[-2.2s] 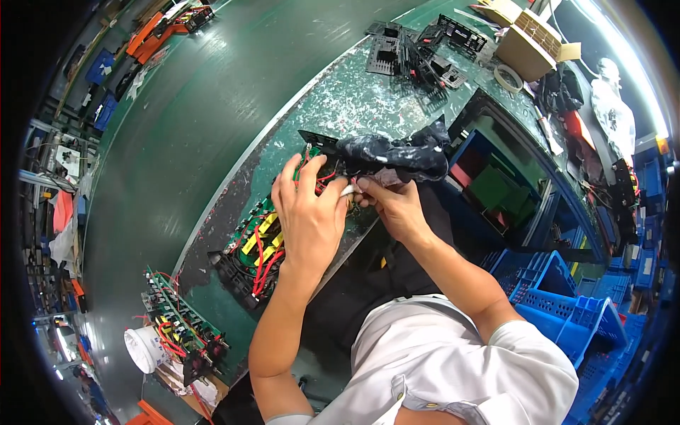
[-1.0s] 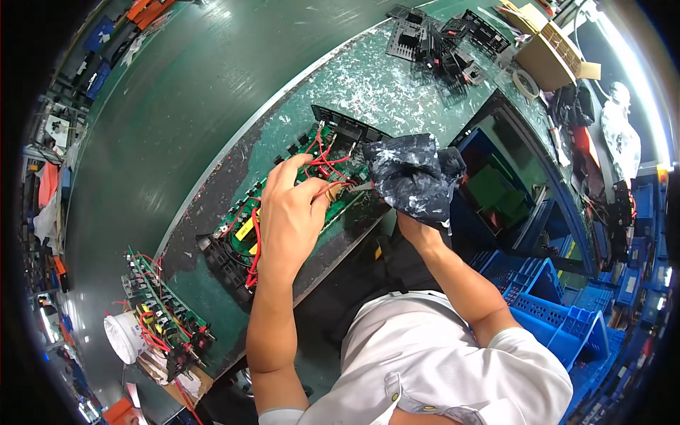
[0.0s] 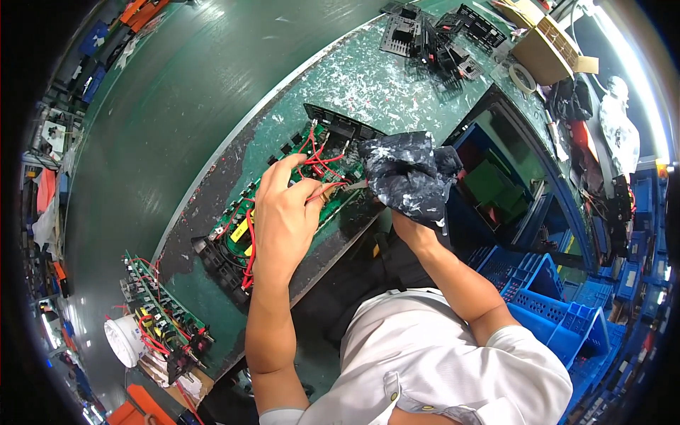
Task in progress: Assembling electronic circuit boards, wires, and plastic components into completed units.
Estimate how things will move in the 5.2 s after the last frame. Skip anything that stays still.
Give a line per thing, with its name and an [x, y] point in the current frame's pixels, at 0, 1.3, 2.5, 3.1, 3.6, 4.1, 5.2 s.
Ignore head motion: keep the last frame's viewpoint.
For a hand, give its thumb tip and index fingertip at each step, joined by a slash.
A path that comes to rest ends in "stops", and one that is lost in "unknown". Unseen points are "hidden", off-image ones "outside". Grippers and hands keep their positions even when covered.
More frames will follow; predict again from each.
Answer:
black plastic glue bag with nozzle: [407, 175] [403, 60] [404, 65] stops
green circuit board with red wires: [288, 203] [288, 203] [279, 213] [285, 206] [284, 212] [278, 209] [56, 290]
right hand: [390, 202]/[386, 178] [407, 99]/[407, 85] [363, 155]/[361, 131] [365, 156]/[362, 138] [365, 152]/[364, 136] [365, 149]/[366, 134] [392, 131]/[385, 102]

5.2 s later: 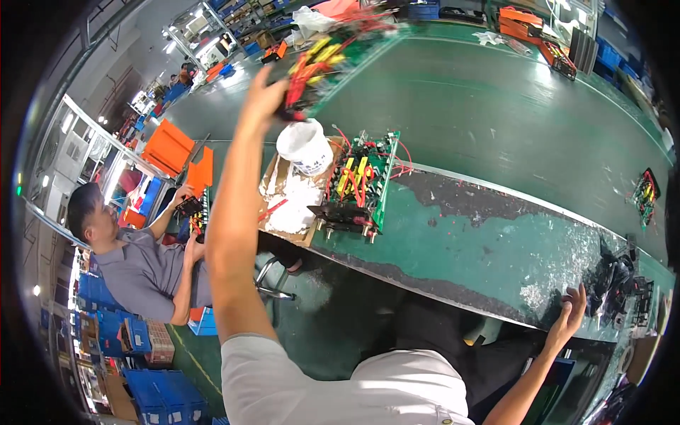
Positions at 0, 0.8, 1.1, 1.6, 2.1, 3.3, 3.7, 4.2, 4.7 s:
green circuit board with red wires: [331, 58] [251, 172] [243, 171] stops
green circuit board with red wires: [646, 195] [646, 195] [646, 195] [646, 195] [646, 195] [646, 195] [646, 195] [608, 183] [598, 178]
left hand: [288, 85]/[274, 70] [239, 194]/[232, 197] [219, 194]/[203, 192] [270, 74]/[259, 61] [539, 191]/[539, 174] [511, 146]/[507, 139] [517, 169]/[518, 162] [528, 173]/[527, 166] [531, 173]/[530, 164]
right hand: [568, 301]/[580, 285] [571, 298]/[581, 285] [560, 296]/[569, 283] [546, 294]/[552, 287] [552, 290]/[553, 284] [444, 313]/[401, 319] [567, 250]/[564, 244] [622, 157]/[625, 161] [639, 147]/[641, 157]

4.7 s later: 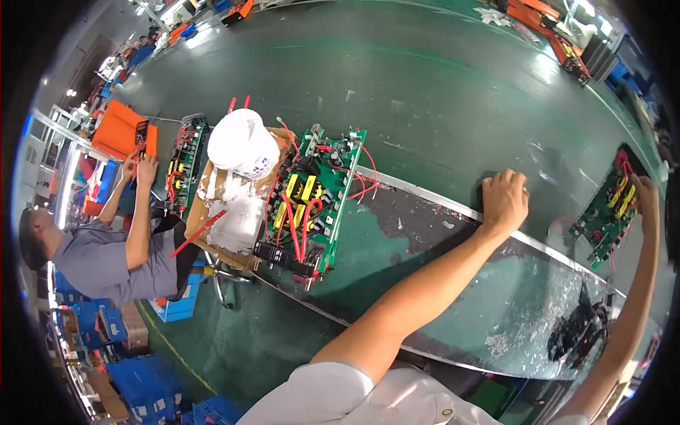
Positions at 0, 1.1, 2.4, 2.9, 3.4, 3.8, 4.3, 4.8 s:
green circuit board with red wires: [610, 208] [492, 320] [487, 306] stops
black vented plastic end panel: hidden hidden [564, 315] [544, 324] [559, 348] [553, 331] [553, 330] [548, 326]
left hand: [538, 195]/[539, 184] [466, 199]/[474, 193] [508, 308]/[530, 305] [544, 317]/[570, 279] [533, 348]/[547, 333] [511, 293]/[529, 276] [526, 271]/[538, 252] [546, 318]/[553, 311]
right hand: [662, 197]/[661, 207] [497, 335]/[508, 323] [552, 339]/[558, 326] [538, 347]/[549, 324] [562, 363]/[570, 328] [561, 344]/[558, 316] [562, 344]/[558, 314] [547, 326]/[560, 309]

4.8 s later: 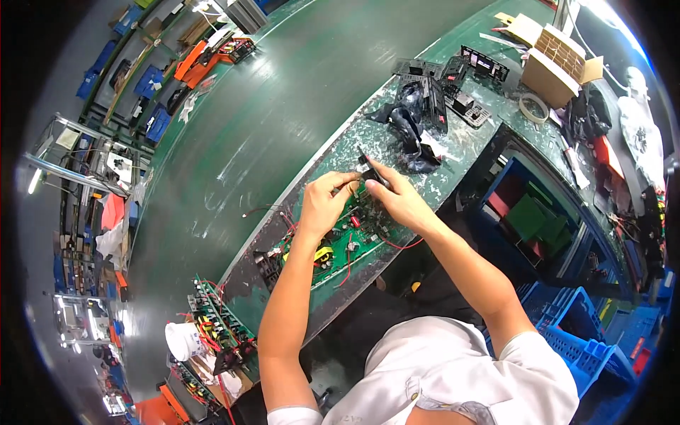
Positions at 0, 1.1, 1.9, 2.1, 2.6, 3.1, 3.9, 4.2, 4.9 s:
black vented plastic end panel: [377, 178] [370, 189] [374, 184] [377, 182] [376, 179] [364, 178] [367, 188] [376, 178] [373, 183]
left hand: [355, 185]/[355, 175] [356, 189]/[356, 186] [282, 221]/[281, 217] [277, 222]/[277, 216] [282, 210]/[283, 201] [357, 206]/[354, 197] [357, 208]/[356, 206] [334, 212]/[327, 200] [341, 295]/[340, 286]
right hand: [369, 183]/[368, 161] [366, 189]/[365, 160] [366, 189]/[367, 163] [368, 188]/[369, 163] [369, 188]/[371, 162] [361, 186]/[359, 173] [361, 193]/[364, 166] [366, 190]/[376, 155] [416, 251]/[413, 244]

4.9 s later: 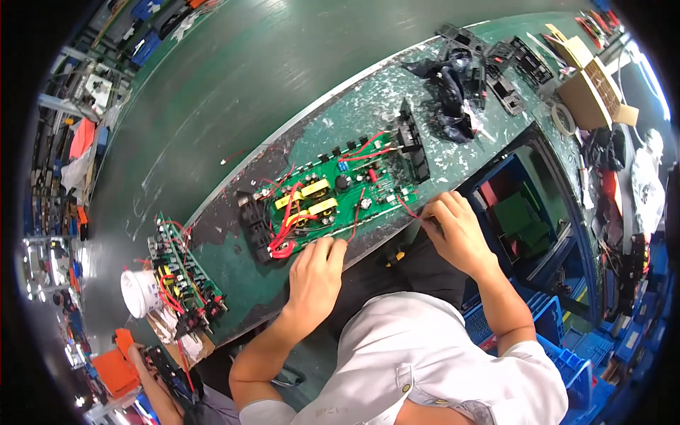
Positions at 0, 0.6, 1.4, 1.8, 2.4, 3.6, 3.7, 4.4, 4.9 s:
black vented plastic end panel: [413, 141] [413, 141] [413, 141] [410, 132] [401, 155] hidden hidden [404, 145] [406, 161]
left hand: [337, 257]/[339, 247] [427, 206]/[433, 175] [405, 186]/[405, 173] [387, 155]/[387, 145] [374, 148]/[371, 139] [378, 163]/[365, 108] [379, 162]/[368, 110] [384, 157]/[386, 134] [373, 153]/[372, 141]
right hand: [430, 223]/[431, 215] [447, 203]/[441, 202] [409, 173]/[408, 181] [402, 139]/[419, 105] [408, 163]/[399, 131] [385, 155]/[385, 139] [387, 155]/[388, 141] [399, 149]/[402, 146] [397, 162]/[396, 130]

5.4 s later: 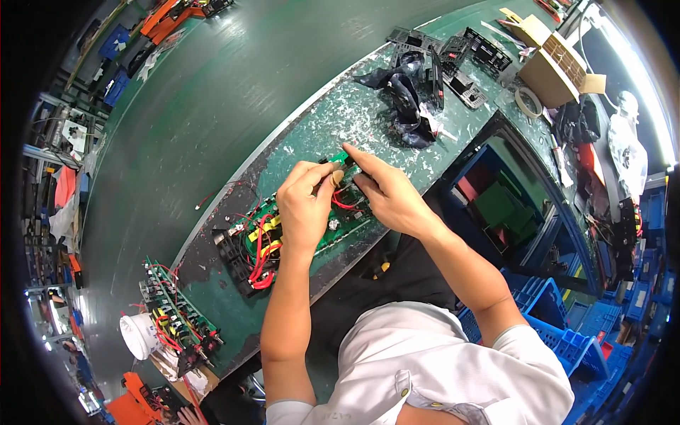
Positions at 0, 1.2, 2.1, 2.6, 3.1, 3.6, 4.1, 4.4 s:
black vented plastic end panel: [360, 175] [356, 181] [331, 183] stops
left hand: [334, 176]/[332, 165] [343, 174]/[341, 163] [217, 219]/[221, 207] [209, 209]/[214, 186] [298, 210]/[295, 192] [322, 221]/[314, 196] [327, 216]/[321, 196] [323, 213]/[319, 195]
right hand: [358, 178]/[346, 145] [363, 183]/[350, 147] [271, 163]/[263, 162] [328, 202]/[334, 196] [312, 160]/[306, 164] [335, 195]/[334, 197] [340, 214]/[337, 208] [343, 217]/[339, 210]

